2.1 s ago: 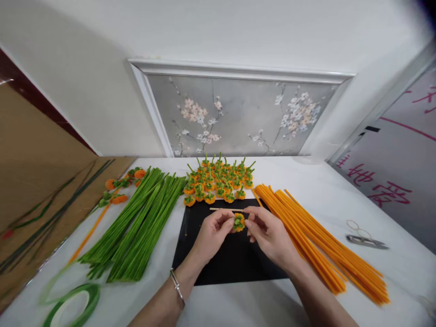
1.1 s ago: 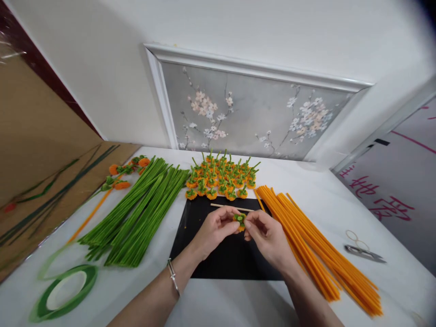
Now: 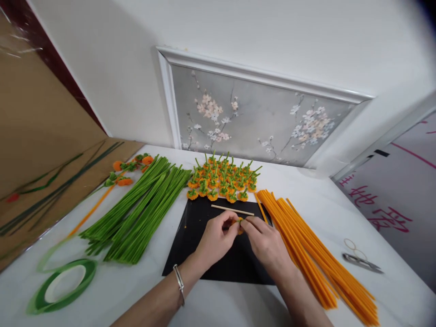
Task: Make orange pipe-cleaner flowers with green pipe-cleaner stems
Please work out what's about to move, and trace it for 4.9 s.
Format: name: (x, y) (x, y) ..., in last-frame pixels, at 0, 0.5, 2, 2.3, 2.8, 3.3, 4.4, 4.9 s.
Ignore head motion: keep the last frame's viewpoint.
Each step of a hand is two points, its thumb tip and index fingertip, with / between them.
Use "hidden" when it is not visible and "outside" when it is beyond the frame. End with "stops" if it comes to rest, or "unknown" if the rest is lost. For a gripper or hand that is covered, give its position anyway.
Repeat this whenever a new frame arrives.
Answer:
left hand: (240, 224)/(242, 227) (239, 221)/(241, 223) (243, 222)/(240, 216) (244, 225)/(242, 221) (245, 226)/(242, 222) (245, 226)/(242, 224) (246, 237)/(246, 228) (247, 237)/(246, 228)
right hand: (250, 227)/(239, 225) (249, 226)/(239, 222) (257, 221)/(251, 220) (250, 229)/(240, 227) (258, 225)/(253, 221) (249, 219)/(250, 225) (248, 230)/(245, 227) (251, 230)/(247, 226)

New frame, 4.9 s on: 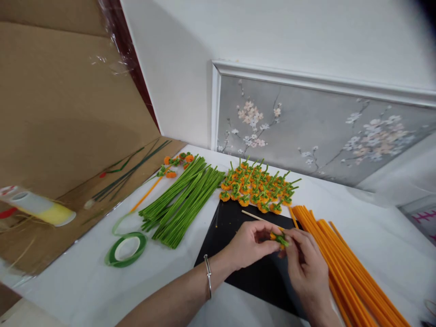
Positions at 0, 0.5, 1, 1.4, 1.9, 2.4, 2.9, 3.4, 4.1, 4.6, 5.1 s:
orange pipe-cleaner flower with green stem: (279, 238) (278, 238) (275, 240) (273, 237) (275, 227) (275, 223) (276, 224) (277, 228) (276, 226) (275, 231) (276, 233)
left hand: (285, 247)/(284, 237) (282, 246)/(282, 238) (278, 248)/(281, 240) (275, 247)/(278, 233) (278, 236)/(278, 220) (276, 231)/(277, 216) (279, 234)/(276, 215) (275, 217)/(278, 224) (282, 229)/(280, 223) (278, 232)/(287, 230) (279, 228)/(282, 226)
right hand: (289, 241)/(283, 236) (283, 243)/(282, 235) (278, 245)/(279, 235) (280, 240)/(276, 232) (287, 228)/(278, 220) (287, 236)/(285, 228) (284, 232)/(281, 230) (288, 227)/(282, 231) (281, 233)/(280, 227) (282, 235)/(282, 229) (284, 235)/(286, 231)

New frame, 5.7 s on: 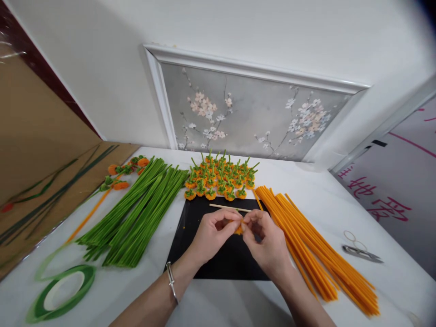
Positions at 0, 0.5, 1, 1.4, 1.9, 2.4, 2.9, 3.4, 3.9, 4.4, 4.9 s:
orange pipe-cleaner flower with green stem: (239, 227) (237, 222) (234, 219) (239, 219) (243, 217) (241, 219) (242, 220) (243, 225) (240, 219) (243, 219) (245, 218)
left hand: (239, 224)/(243, 224) (240, 221)/(237, 204) (238, 223)/(241, 207) (243, 228)/(246, 205) (240, 220)/(245, 220) (245, 223)/(245, 213) (244, 220)/(246, 215) (245, 224)/(243, 223) (240, 214)/(242, 209) (246, 228)/(247, 212) (246, 229)/(247, 207)
right hand: (245, 225)/(246, 221) (248, 222)/(247, 215) (242, 222)/(238, 219) (244, 222)/(242, 219) (246, 221)/(246, 216) (249, 218)/(246, 215) (248, 221)/(243, 215) (248, 221)/(242, 222) (253, 218)/(249, 204) (248, 225)/(245, 214) (249, 226)/(246, 211)

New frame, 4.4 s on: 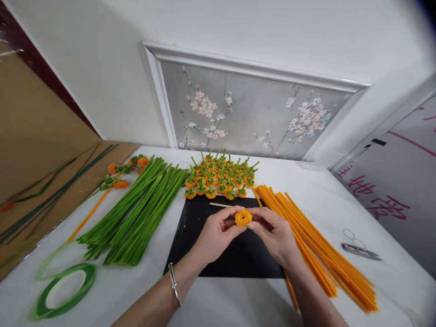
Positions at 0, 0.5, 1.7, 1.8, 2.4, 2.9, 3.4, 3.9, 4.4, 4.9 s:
orange pipe-cleaner flower with green stem: (243, 218) (245, 216) (244, 217) (245, 219) (247, 221) (239, 216) (238, 218) (242, 220) (233, 221) (234, 220)
left hand: (246, 227)/(248, 211) (246, 228)/(247, 206) (247, 227)/(247, 213) (247, 229)/(249, 214) (252, 232)/(252, 210) (242, 226)/(245, 205) (242, 226)/(241, 202) (239, 220)/(246, 214) (235, 224)/(241, 215) (234, 221)/(235, 212)
right hand: (248, 223)/(245, 213) (249, 225)/(247, 209) (250, 223)/(250, 211) (248, 224)/(248, 213) (252, 226)/(249, 215) (258, 220)/(256, 204) (247, 218)/(245, 216) (245, 221)/(242, 219) (251, 219)/(247, 208) (251, 217)/(249, 203)

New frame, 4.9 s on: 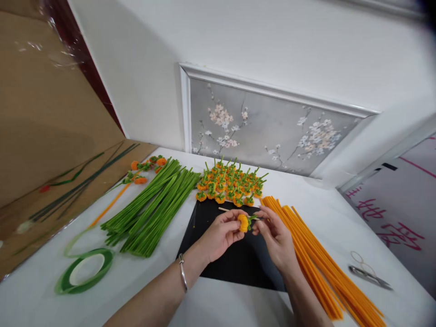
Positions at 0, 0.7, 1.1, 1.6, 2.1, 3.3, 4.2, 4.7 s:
orange pipe-cleaner flower with green stem: (244, 223) (244, 227) (244, 230) (246, 235) (245, 241) (248, 245) (265, 212) (257, 208)
left hand: (245, 224)/(246, 215) (241, 224)/(243, 220) (249, 235)/(254, 221) (243, 236)/(257, 227) (245, 245)/(253, 240) (247, 245)/(252, 242) (259, 251)/(258, 254) (256, 249)/(251, 259)
right hand: (260, 222)/(259, 209) (258, 233)/(251, 229) (253, 239)/(249, 234) (252, 241)/(251, 242) (259, 245)/(250, 239) (255, 249)/(251, 242) (274, 212)/(273, 212) (263, 201)/(261, 204)

